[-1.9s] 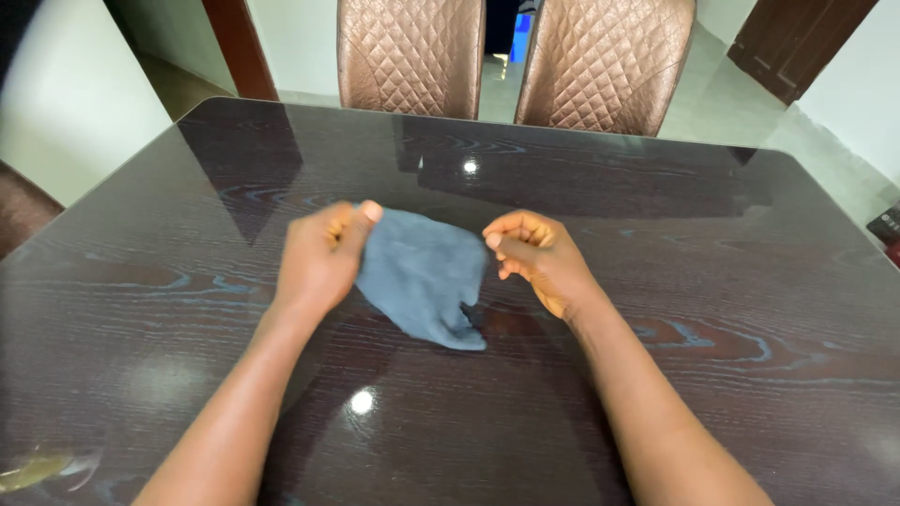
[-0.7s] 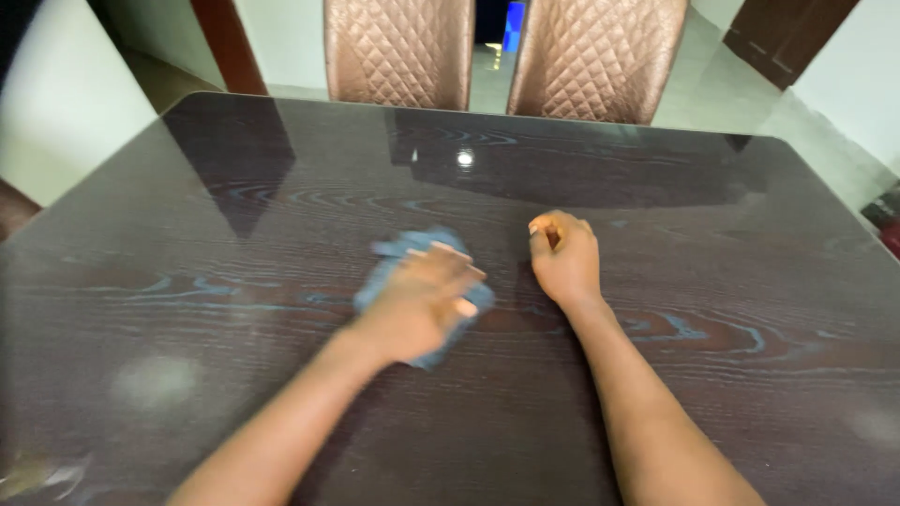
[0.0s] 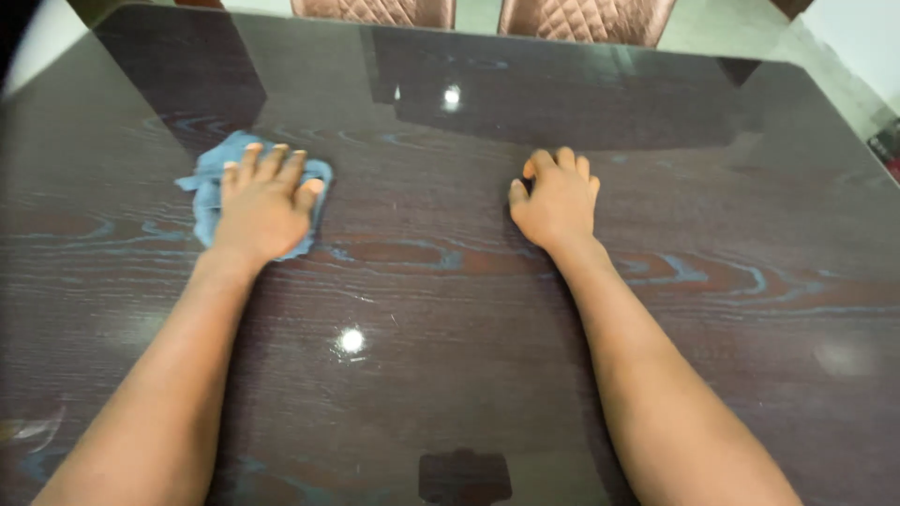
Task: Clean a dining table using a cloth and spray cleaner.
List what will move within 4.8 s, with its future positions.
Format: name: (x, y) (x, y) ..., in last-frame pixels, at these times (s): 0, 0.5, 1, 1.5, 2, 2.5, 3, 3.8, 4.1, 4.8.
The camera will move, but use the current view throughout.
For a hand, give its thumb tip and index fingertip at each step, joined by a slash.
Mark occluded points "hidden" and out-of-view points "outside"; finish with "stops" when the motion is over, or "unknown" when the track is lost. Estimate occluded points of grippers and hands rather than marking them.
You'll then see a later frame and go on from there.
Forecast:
blue cloth: (257, 197) (230, 195) (227, 191) (199, 182) (287, 142) (387, 199) (744, 208) outside (702, 261) (569, 169)
left hand: (322, 187)/(310, 155) (306, 182)/(286, 148) (288, 176)/(268, 143) (253, 175)/(235, 146) (344, 136)/(314, 116) (374, 160)/(371, 146) (346, 181)/(336, 168) (528, 177)/(511, 157) (522, 176)/(509, 158) (509, 151)/(493, 150)
right hand: (517, 188)/(530, 176) (519, 188)/(532, 176) (520, 185)/(534, 173) (506, 188)/(519, 177) (504, 182)/(517, 172) (350, 224)/(355, 188) (728, 219)/(739, 189) (855, 245)/(887, 225) (693, 278)/(703, 237) (550, 183)/(563, 150)

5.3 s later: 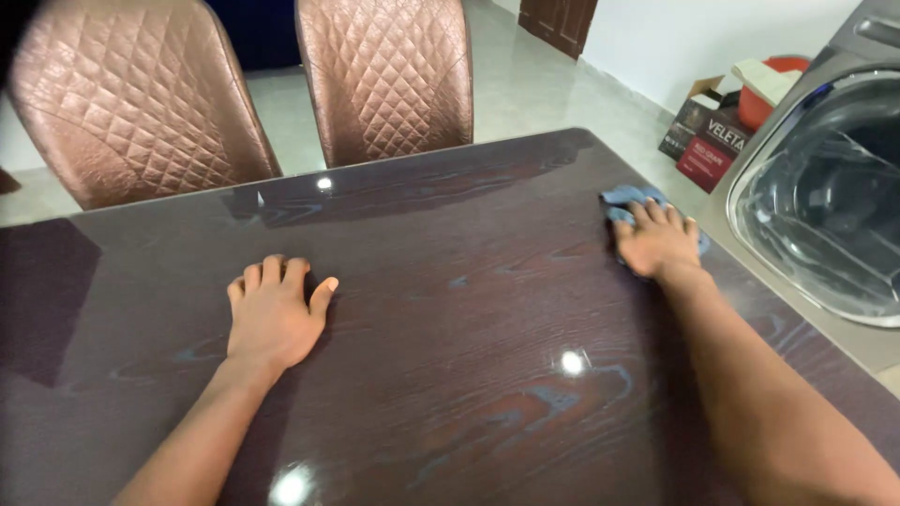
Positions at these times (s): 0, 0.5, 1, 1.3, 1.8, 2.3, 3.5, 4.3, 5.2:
blue cloth: (648, 222) (590, 242) (401, 246) (508, 242) (376, 235) (529, 188) (586, 187) (742, 329) (553, 350)
left hand: (329, 281)/(302, 264) (287, 271)/(258, 257) (276, 273)/(250, 259) (268, 276)/(243, 264) (264, 270)/(245, 258) (254, 274)/(235, 260) (235, 272)/(221, 256) (365, 309)/(338, 277) (387, 310)/(364, 284)
right hand: (610, 218)/(623, 197) (594, 250)/(583, 219) (386, 249)/(401, 222) (502, 242)/(504, 223) (362, 245)/(372, 231) (516, 180)/(531, 165) (567, 181)/(590, 165) (714, 333)/(718, 302) (553, 383)/(565, 332)

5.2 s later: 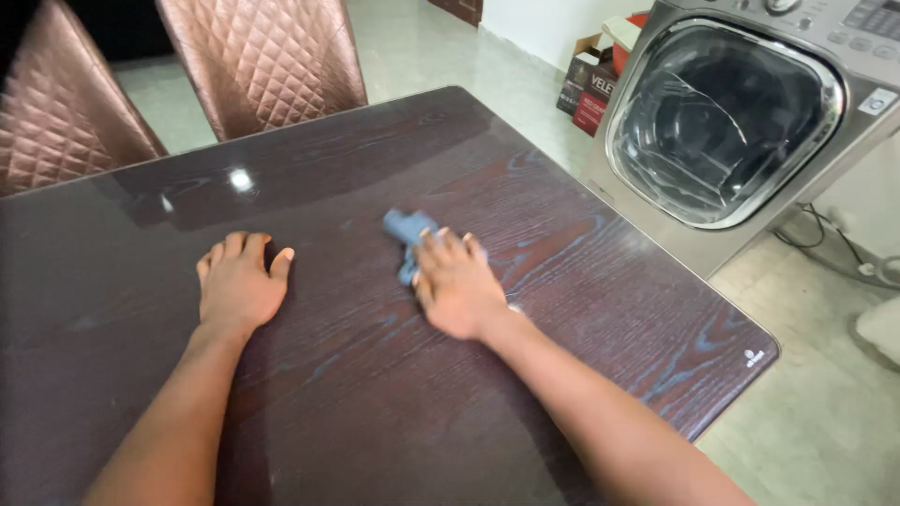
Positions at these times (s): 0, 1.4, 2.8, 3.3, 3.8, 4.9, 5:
blue cloth: (425, 250) (634, 202) (440, 318) (581, 264) (661, 277) (603, 264) (633, 255)
left hand: (287, 252)/(263, 236) (301, 261)/(272, 245) (293, 260)/(271, 242) (291, 262)/(268, 244) (295, 258)/(274, 242) (377, 279)/(352, 252) (377, 282)/(352, 256)
right hand: (429, 275)/(433, 235) (621, 203)/(642, 196) (431, 341)/(436, 287) (558, 278)/(580, 244) (637, 289)/(653, 253) (587, 290)/(591, 265) (600, 267)/(612, 241)

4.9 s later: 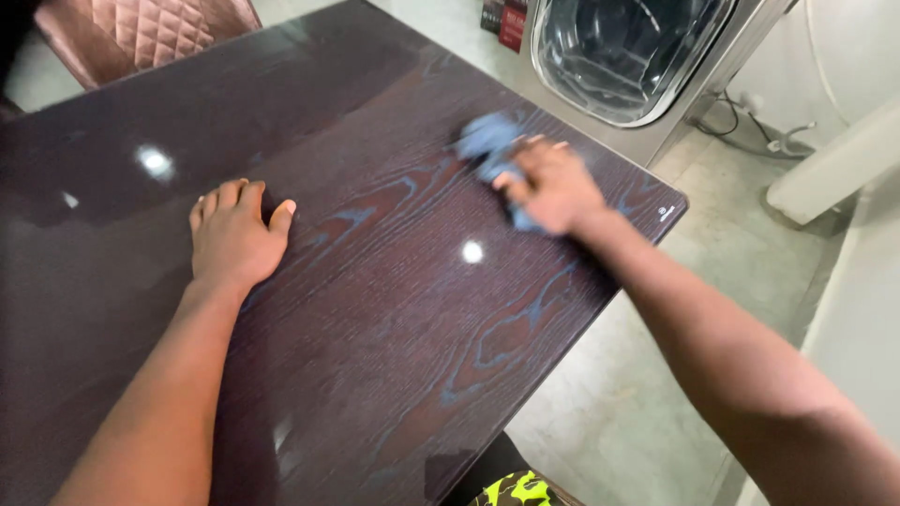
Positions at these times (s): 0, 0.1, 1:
blue cloth: (506, 166) (534, 154) (478, 233)
right hand: (492, 190)/(498, 169) (504, 169)/(515, 144) (475, 252)/(478, 205)

